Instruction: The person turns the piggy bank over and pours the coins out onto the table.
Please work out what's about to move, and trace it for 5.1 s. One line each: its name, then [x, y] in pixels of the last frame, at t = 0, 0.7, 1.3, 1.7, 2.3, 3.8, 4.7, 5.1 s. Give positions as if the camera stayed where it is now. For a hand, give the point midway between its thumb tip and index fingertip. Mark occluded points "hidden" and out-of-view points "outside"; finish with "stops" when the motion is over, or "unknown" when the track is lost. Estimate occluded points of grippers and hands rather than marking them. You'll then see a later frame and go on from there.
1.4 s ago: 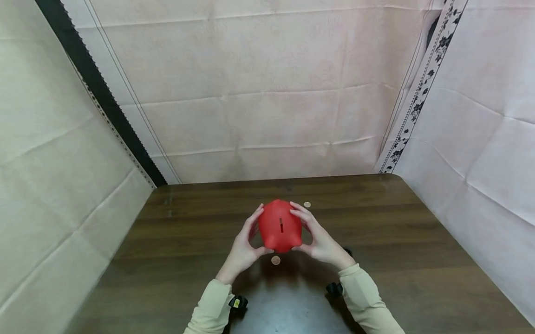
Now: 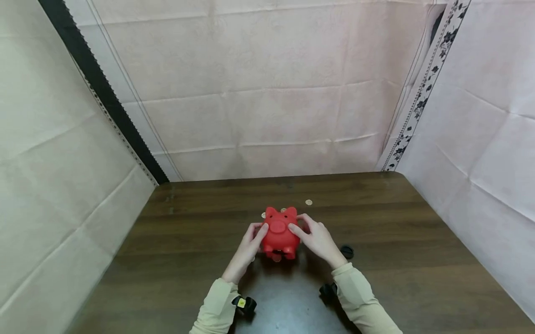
red piggy bank: [280, 234] [280, 224] [278, 221] [278, 221] [276, 230] [273, 226] [282, 235] [283, 238]

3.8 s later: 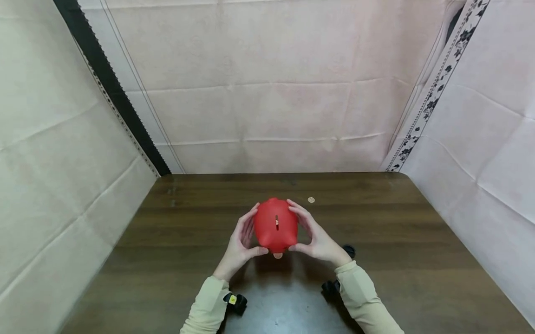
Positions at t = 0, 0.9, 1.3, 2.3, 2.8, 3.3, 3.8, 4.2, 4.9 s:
red piggy bank: [276, 225] [284, 233] [285, 236] [286, 220] [284, 220] [282, 229] [285, 230] [287, 234] [286, 221]
left hand: [260, 228] [269, 226] [269, 228] [270, 225] [266, 226] [267, 222] [270, 225] [270, 226] [272, 222]
right hand: [287, 228] [293, 222] [293, 224] [297, 226] [294, 228] [292, 223] [297, 220] [298, 221] [299, 215]

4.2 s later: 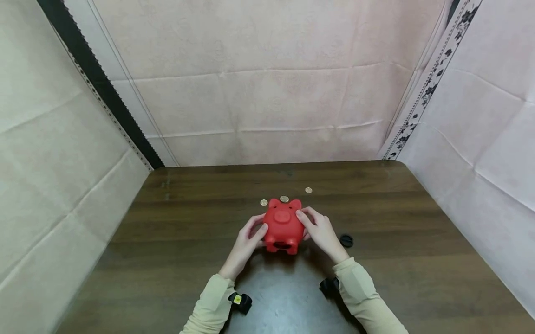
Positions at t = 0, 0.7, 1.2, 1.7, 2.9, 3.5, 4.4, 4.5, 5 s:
red piggy bank: [283, 227] [283, 214] [281, 215] [280, 223] [278, 226] [280, 231] [283, 205] [282, 205] [282, 212]
left hand: [267, 220] [268, 215] [268, 221] [266, 227] [263, 223] [262, 227] [263, 206] [263, 206] [268, 213]
right hand: [294, 214] [296, 208] [295, 219] [292, 228] [290, 224] [292, 221] [296, 207] [296, 209] [295, 215]

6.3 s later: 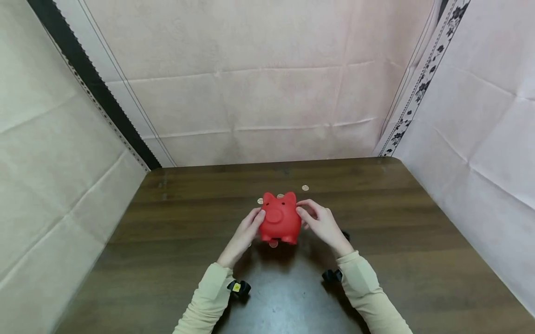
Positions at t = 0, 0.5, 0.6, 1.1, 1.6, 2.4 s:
red piggy bank: [279, 219] [282, 216] [283, 216] [301, 206] [314, 211] [315, 213]
left hand: [265, 211] [268, 209] [269, 207] [289, 205] [303, 212] [306, 215]
right hand: [294, 208] [292, 211] [293, 212] [311, 207] [323, 212] [323, 216]

